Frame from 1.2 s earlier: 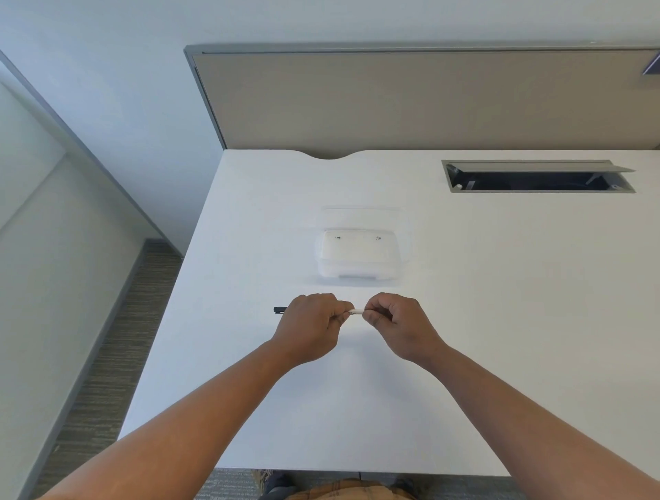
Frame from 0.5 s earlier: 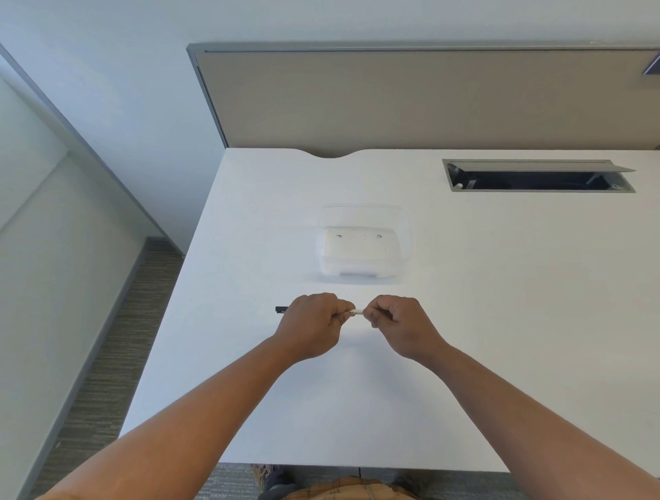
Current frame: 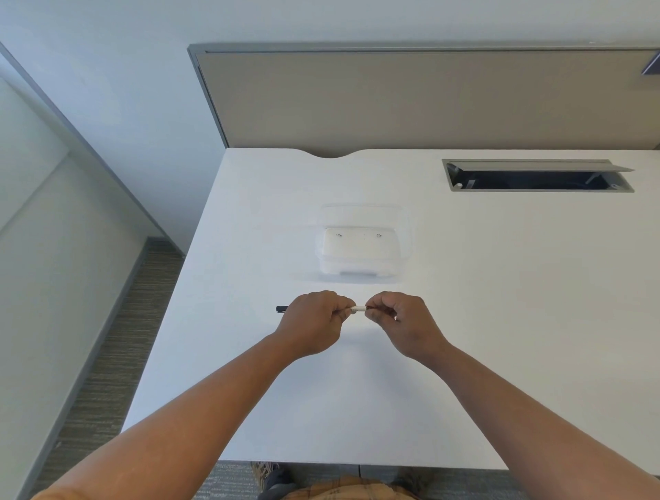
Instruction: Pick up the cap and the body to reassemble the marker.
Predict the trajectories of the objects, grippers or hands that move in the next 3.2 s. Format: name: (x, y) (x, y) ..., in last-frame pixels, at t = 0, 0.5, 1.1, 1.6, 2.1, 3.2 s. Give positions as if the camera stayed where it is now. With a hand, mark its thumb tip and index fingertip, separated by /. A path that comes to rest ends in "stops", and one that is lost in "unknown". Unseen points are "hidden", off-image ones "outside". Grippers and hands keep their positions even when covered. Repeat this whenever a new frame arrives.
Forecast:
thin white marker with black ends: (336, 309) (337, 310) (343, 313) (346, 310) (361, 301) (364, 302)
left hand: (345, 307)/(352, 316) (349, 308)/(355, 317) (353, 312)/(350, 326) (353, 311)/(364, 314) (320, 297)/(331, 299) (323, 302)/(332, 300)
right hand: (369, 311)/(368, 317) (372, 314)/(370, 318) (378, 309)/(382, 323) (376, 308)/(376, 322) (398, 303)/(398, 309) (391, 307)/(389, 305)

